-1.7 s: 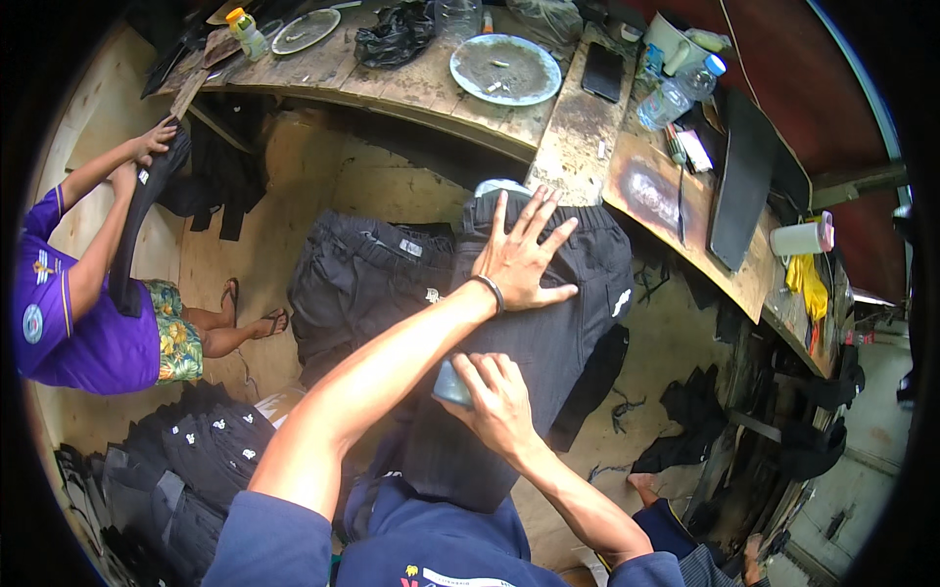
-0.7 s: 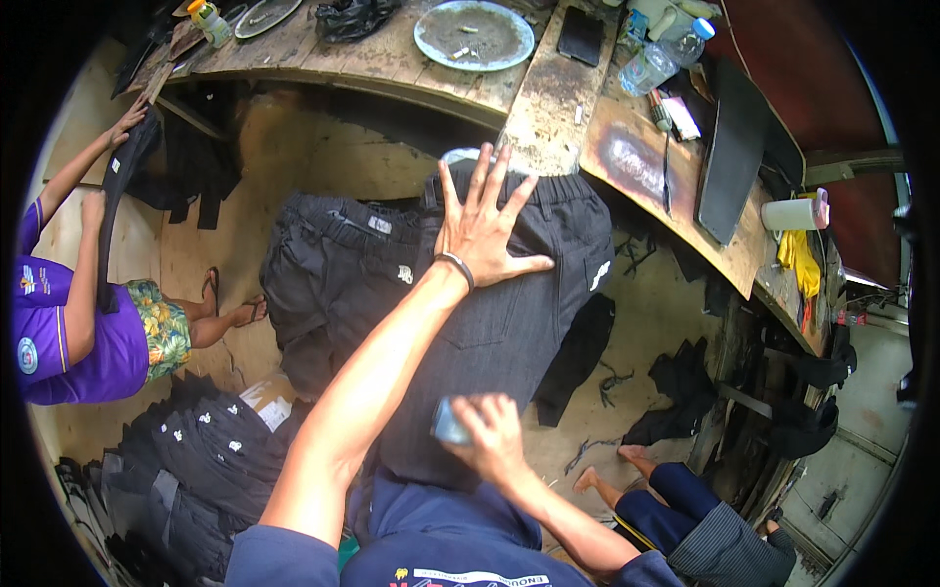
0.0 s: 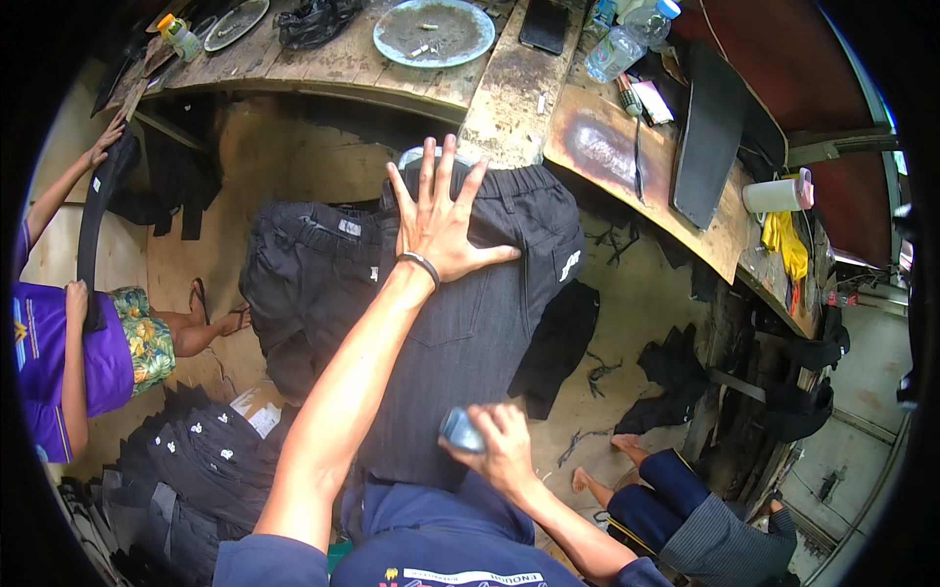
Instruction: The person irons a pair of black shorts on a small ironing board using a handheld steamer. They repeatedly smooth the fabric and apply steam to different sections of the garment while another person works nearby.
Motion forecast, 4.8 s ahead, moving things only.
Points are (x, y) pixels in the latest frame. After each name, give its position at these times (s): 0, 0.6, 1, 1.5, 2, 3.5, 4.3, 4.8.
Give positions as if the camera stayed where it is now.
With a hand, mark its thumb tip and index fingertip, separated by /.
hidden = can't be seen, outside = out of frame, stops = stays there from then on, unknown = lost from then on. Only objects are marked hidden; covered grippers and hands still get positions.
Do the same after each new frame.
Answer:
blue handheld block tool: (463, 430) (440, 377) (404, 437) (436, 501) (503, 350) (498, 396) (474, 392) (474, 392)
black shorts with Dior logo: (470, 313) (470, 313) (460, 320) (448, 333) (449, 329) (417, 357) (421, 330) (421, 331)
left hand: (511, 252)/(483, 156) (517, 253)/(486, 162) (518, 252)/(488, 162) (378, 319)/(385, 307) (391, 286)/(371, 266) (517, 407)/(536, 384) unknown
right hand: (452, 433)/(473, 394) (427, 405)/(450, 372) (394, 436)/(425, 407) (419, 505)/(446, 495) (517, 343)/(534, 317) (523, 372)/(545, 355) (472, 380)/(495, 362) (472, 378)/(494, 361)

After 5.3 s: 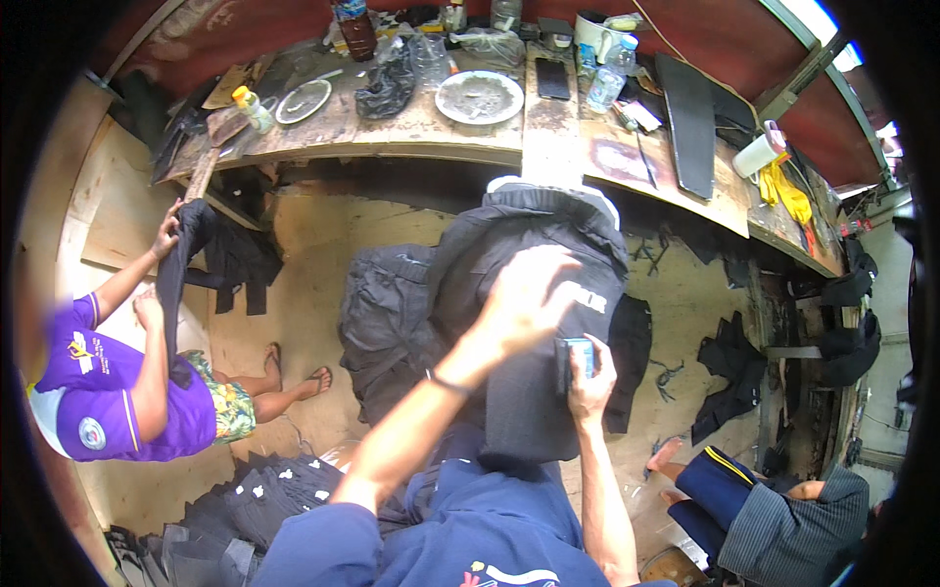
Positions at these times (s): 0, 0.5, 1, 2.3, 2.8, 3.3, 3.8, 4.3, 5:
blue handheld block tool: (574, 362) (512, 375) (522, 325) (515, 449) (514, 445) (524, 432) (573, 351) (559, 476) (477, 431)
black shorts with Dior logo: (529, 323) (540, 308) (535, 304) (537, 316) (536, 321) (535, 317) (530, 324) (531, 328) (535, 400)
left hand: (581, 298)/(584, 263) (573, 289)/(578, 234) (587, 282)/(563, 244) (587, 268)/(582, 240) (598, 313)/(570, 282) (598, 301)/(562, 273) (600, 297)/(563, 271) (587, 260)/(560, 233) (472, 368)/(480, 363)
right hand: (572, 350)/(586, 336) (501, 392)/(528, 354) (510, 342)/(535, 309) (500, 461)/(519, 429) (505, 456)/(520, 421) (520, 424)/(523, 382) (550, 388)/(570, 352) (548, 483)/(552, 477) (459, 442)/(496, 376)

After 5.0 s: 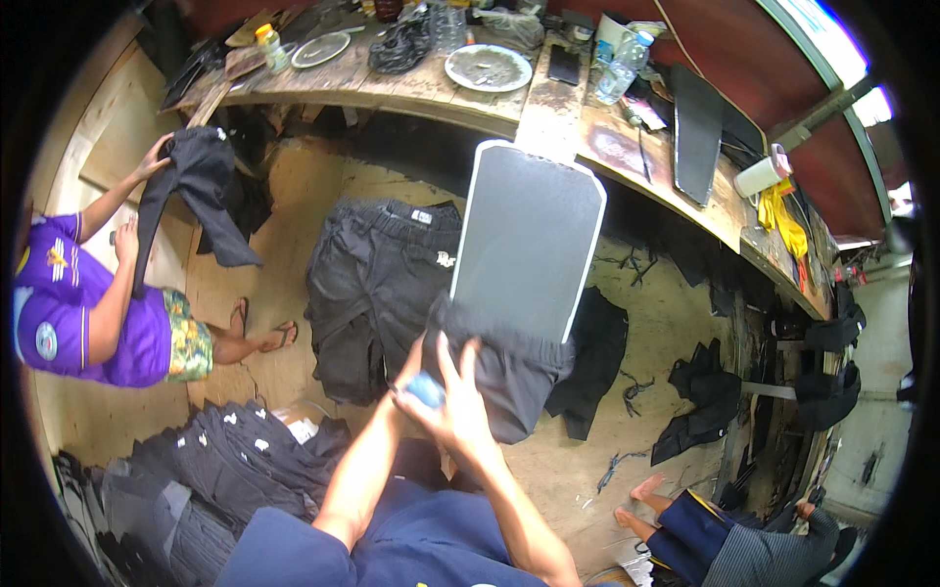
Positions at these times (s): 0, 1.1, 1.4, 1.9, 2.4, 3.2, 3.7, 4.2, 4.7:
blue handheld block tool: (423, 392) (563, 289) (558, 284) (561, 283) (490, 291) (490, 364) (496, 372) (494, 312) (512, 451)
black shorts with Dior logo: (492, 374) (508, 292) (513, 296) (511, 278) (497, 257) (515, 256) (524, 254) (518, 265) (513, 276)
left hand: (433, 333)/(443, 331) (529, 267)/(501, 244) (523, 264)/(496, 260) (535, 246)/(514, 193) (544, 243)/(525, 162) stops
right hand: (402, 400)/(454, 337) (560, 267)/(588, 258) (561, 266)/(576, 261) (548, 279)/(575, 269) (483, 322)/(494, 281) (474, 456)/(472, 413) (489, 384)/(503, 337) (482, 374)/(490, 324) (498, 446)/(537, 425)

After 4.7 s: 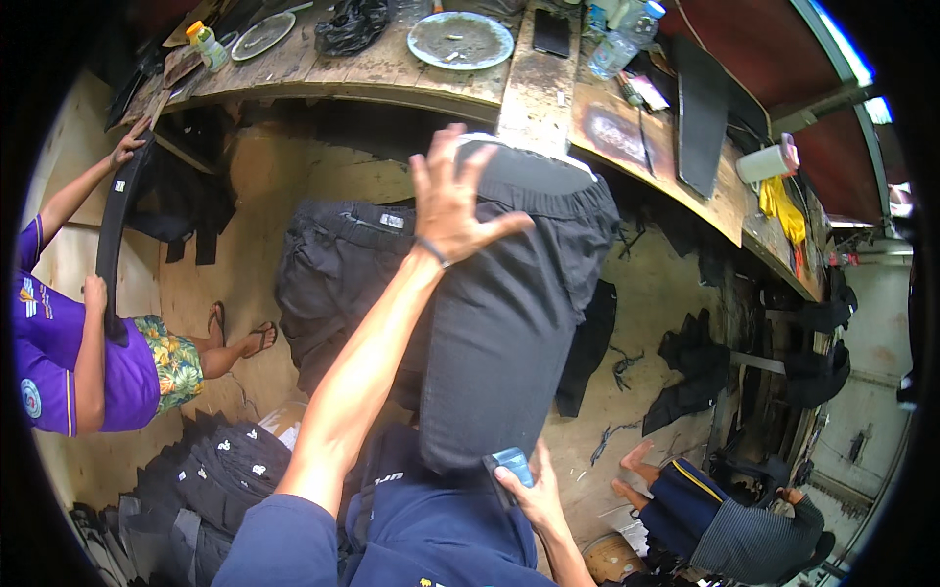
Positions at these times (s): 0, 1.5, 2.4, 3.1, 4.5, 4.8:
blue handheld block tool: (508, 471) (543, 476) (488, 508) (518, 434) (494, 278) (453, 429)
black shorts with Dior logo: (502, 316) (366, 311) (343, 315) stops
black shorts with Dior logo: hidden hidden (403, 442) (494, 337) (485, 303) (497, 292)
left hand: (516, 225)/(474, 151) (380, 264)/(378, 225) (445, 507)/(434, 492) (548, 343)/(558, 283) (556, 233)/(538, 195) (559, 234)/(537, 195)
right hand: (494, 472)/(531, 439) (553, 458)/(549, 462) (474, 500)/(484, 478) (524, 384)/(561, 362) (487, 304)/(492, 255) (463, 442)/(447, 390)

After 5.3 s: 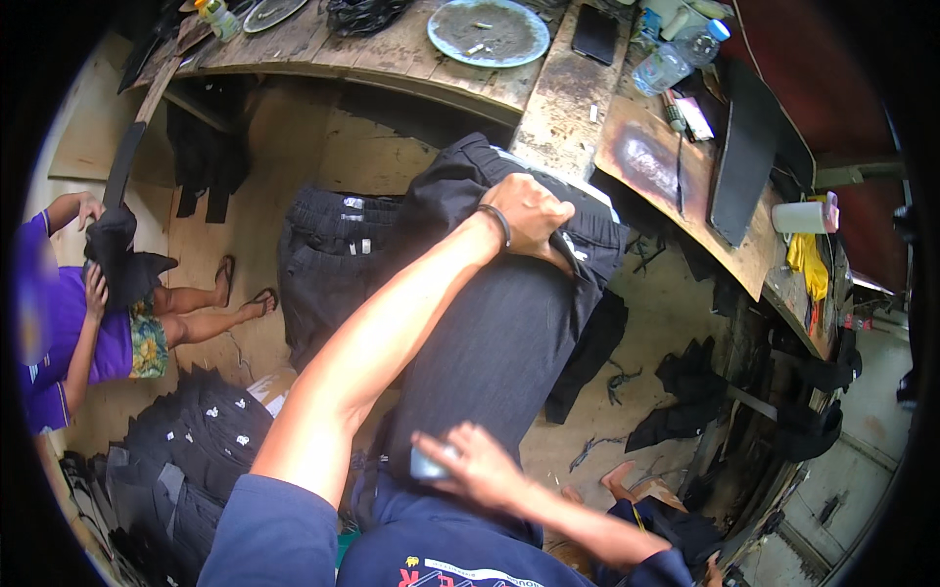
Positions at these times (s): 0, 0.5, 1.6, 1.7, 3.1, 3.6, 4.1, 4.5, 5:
blue handheld block tool: (429, 461) (507, 356) (495, 379) (387, 428) (439, 419) (499, 323) (502, 412) (515, 415) (507, 407)
black shorts with Dior logo: (492, 308) (487, 314) (434, 386) (442, 433) (507, 297) stops
left hand: (564, 268)/(547, 217) (563, 265)/(542, 213) (393, 476)/(382, 468) (362, 461)/(348, 445) (568, 234)/(552, 141) (562, 232)/(540, 136) (558, 230)/(537, 135) (558, 236)/(541, 143) (571, 230)/(538, 132)
right hand: (444, 458)/(423, 414) (468, 424)/(479, 378) (470, 402)/(503, 360) (376, 439)/(395, 392) (444, 417)/(437, 368) (475, 392)/(482, 343) (497, 414)/(510, 364) (501, 415)/(523, 374) (492, 400)/(512, 360)

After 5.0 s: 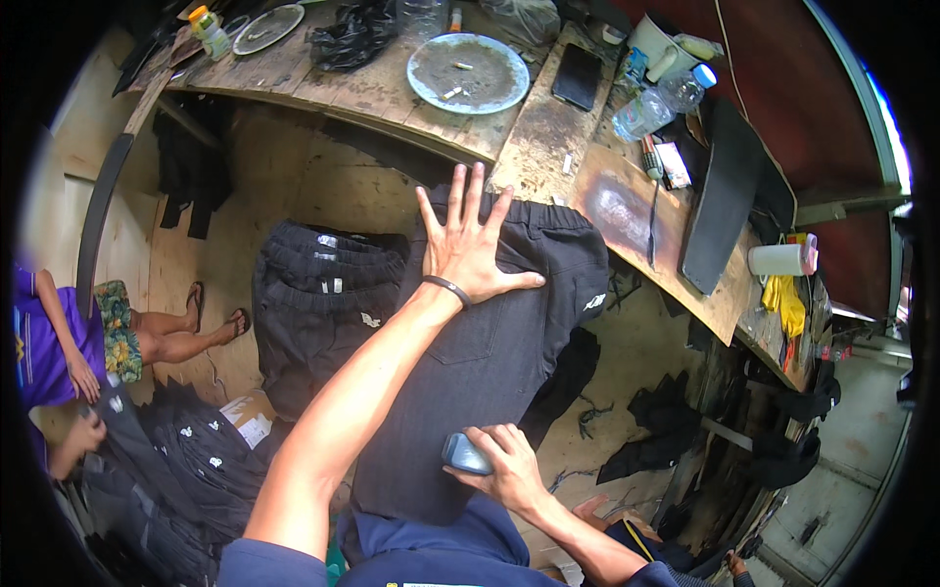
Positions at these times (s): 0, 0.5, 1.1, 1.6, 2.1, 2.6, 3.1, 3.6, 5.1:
blue handheld block tool: (467, 453) (434, 425) (456, 326) (432, 519) (421, 529) (424, 549) (504, 440) (414, 439) (421, 427)
black shorts with Dior logo: (477, 349) (466, 348) (456, 354) (465, 367) (446, 401) (375, 468) (431, 413) (462, 358) (459, 361)
left hand: (537, 283)/(510, 183) (544, 284)/(554, 205) (546, 285)/(549, 208) (491, 243)/(456, 188) (391, 337)/(376, 308) (293, 397)/(291, 387) (456, 423)/(476, 359) (526, 347)/(572, 283) (537, 335)/(579, 264)
right hand: (453, 445)/(473, 410) (428, 442)/(447, 407) (430, 365)/(447, 321) (415, 523)/(439, 505) (412, 538)/(454, 495) (399, 547)/(447, 510) (499, 430)/(529, 402) (399, 446)/(438, 423) (397, 468)/(423, 440)

